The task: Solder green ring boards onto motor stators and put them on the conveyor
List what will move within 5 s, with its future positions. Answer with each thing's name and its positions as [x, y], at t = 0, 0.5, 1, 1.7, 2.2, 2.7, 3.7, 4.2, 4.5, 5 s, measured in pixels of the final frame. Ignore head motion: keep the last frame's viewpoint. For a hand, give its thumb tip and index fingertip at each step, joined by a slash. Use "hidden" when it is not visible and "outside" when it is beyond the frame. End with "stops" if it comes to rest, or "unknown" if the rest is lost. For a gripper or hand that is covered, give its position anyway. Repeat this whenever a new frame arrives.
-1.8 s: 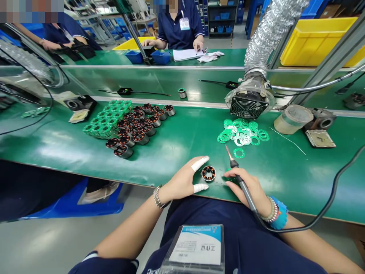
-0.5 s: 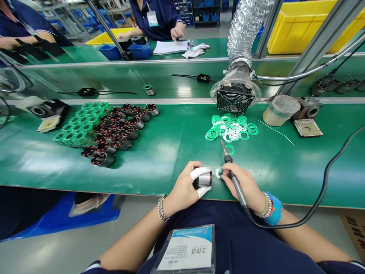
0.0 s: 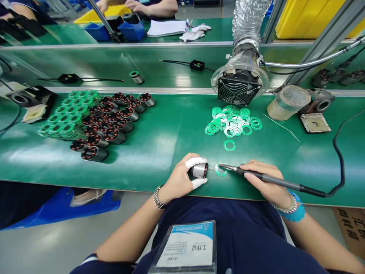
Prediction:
soldering iron: [263, 177] [261, 176] [259, 175] [259, 176] [259, 177] [258, 178] [319, 142] [282, 169] [257, 177] [254, 168]
motor stator with copper windings: [200, 170] [200, 168] [199, 167] [199, 166] [199, 166] [199, 166] [199, 166] [202, 165] [207, 166] [205, 168]
green ring board: [221, 170] [221, 170] [221, 170] [221, 170] [221, 170] [221, 170] [221, 170] [227, 167] stops
left hand: [205, 179]/[207, 163] [205, 176]/[206, 160] [205, 175]/[206, 160] [204, 174]/[206, 159] [204, 174]/[206, 159] [203, 175]/[206, 159] [203, 173]/[206, 159] [208, 174]/[206, 157] [214, 177]/[210, 158] [211, 178]/[208, 157]
right hand: [245, 173]/[239, 170] [242, 173]/[236, 171] [241, 173]/[234, 170] [240, 174]/[234, 170] [240, 174]/[233, 171] [240, 176]/[232, 173] [299, 131]/[298, 122] [258, 162]/[258, 153] [240, 170]/[234, 165] [232, 169]/[234, 155]

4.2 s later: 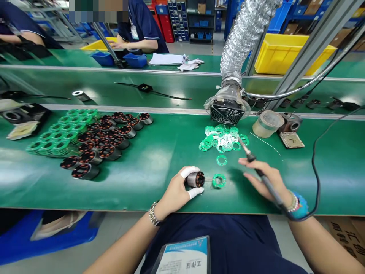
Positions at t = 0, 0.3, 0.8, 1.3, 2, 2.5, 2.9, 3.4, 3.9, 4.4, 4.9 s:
soldering iron: [265, 180] [245, 188] [241, 180] [231, 177] [223, 172] [212, 180] [212, 179] [222, 179] [225, 186] stops
green ring board: [219, 180] [222, 179] [219, 180] [211, 179] [203, 172] [202, 183] stops
right hand: [245, 174]/[244, 166] [230, 182]/[224, 178] [223, 181]/[224, 169] [213, 185]/[215, 167] [202, 179]/[206, 162] [198, 191]/[195, 173] [198, 194]/[195, 176] [208, 189]/[203, 173] [214, 182]/[210, 177] [210, 183]/[208, 169] [213, 181]/[208, 171]

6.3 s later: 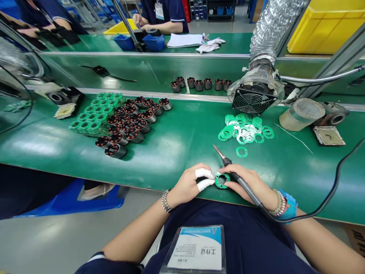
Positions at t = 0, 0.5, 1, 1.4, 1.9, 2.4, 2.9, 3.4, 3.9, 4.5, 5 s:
soldering iron: [242, 183] [238, 184] [246, 191] [268, 195] [266, 196] [240, 184] [244, 188] [239, 182] [247, 187] [272, 199] [274, 198]
left hand: [214, 181]/[215, 181] [221, 178]/[217, 180] [216, 176]/[214, 179] [216, 176]/[213, 177] [216, 175]/[213, 176] [217, 175]/[214, 175] [216, 187]/[218, 185] [222, 180]/[218, 181] stops
right hand: [226, 183]/[221, 172] [224, 176]/[218, 174] [231, 185]/[225, 179] [245, 189]/[237, 184] [243, 190]/[234, 185] [225, 186]/[217, 174] [226, 186]/[224, 171] [225, 177]/[219, 171] [230, 179]/[224, 173] [247, 192]/[237, 187] [248, 191]/[239, 183]

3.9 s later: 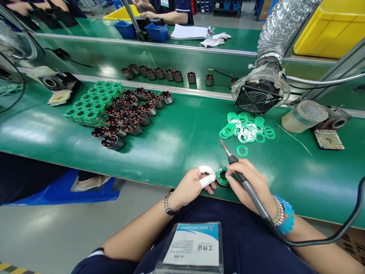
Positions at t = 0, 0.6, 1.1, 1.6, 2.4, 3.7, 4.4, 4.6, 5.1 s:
soldering iron: [248, 186] [273, 199] [275, 198] [246, 185] [244, 189] [274, 201] [273, 205] [278, 207] [334, 148]
left hand: [219, 177]/[216, 179] [218, 177]/[216, 178] [219, 177]/[216, 179] [214, 178]/[214, 177] [213, 184]/[218, 181] [219, 177]/[216, 178] stops
right hand: [231, 177]/[225, 171] [247, 191]/[238, 186] [249, 190]/[241, 182] [228, 182]/[226, 170] [227, 182]/[227, 170] [250, 192]/[240, 188] [247, 195]/[238, 191] [254, 196]/[243, 193] [317, 133]/[321, 125]

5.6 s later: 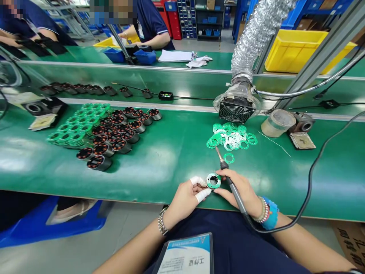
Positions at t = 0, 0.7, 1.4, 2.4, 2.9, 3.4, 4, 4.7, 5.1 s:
left hand: [211, 192]/[207, 189] [207, 188]/[206, 190] [207, 186]/[208, 188] [206, 186]/[207, 187] [199, 197]/[208, 189] [213, 187]/[205, 164] [202, 192]/[210, 186] [207, 189]/[208, 183] [205, 186]/[205, 187]

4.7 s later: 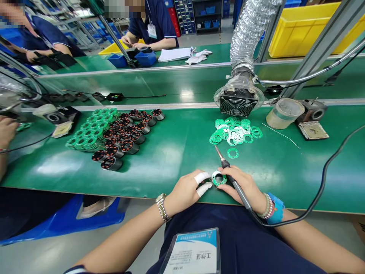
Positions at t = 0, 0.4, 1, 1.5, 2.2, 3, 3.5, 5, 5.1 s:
soldering iron: [236, 186] [237, 186] [237, 187] [237, 186] [234, 188] [234, 188] [234, 187] [242, 162] [243, 162]
motor stator with copper windings: [218, 180] [219, 179] [219, 180] [218, 178] [216, 178] [216, 178] [217, 178] [190, 106] [192, 96]
green ring board: [219, 178] [220, 178] [220, 178] [219, 176] [217, 177] [217, 177] [217, 176] [190, 104] [191, 94]
left hand: [212, 184]/[213, 178] [210, 181]/[210, 182] [219, 178]/[212, 182] [215, 189]/[213, 190] [207, 188]/[210, 183] [208, 186]/[210, 183] [210, 185]/[209, 183] [198, 110]/[192, 104] [200, 101]/[193, 97]
right hand: [221, 186]/[220, 174] [221, 186]/[220, 174] [221, 186]/[220, 174] [219, 188]/[220, 174] [220, 185]/[218, 176] [219, 185]/[218, 177] [219, 185]/[217, 177] [237, 160]/[231, 153] [237, 160]/[232, 152]

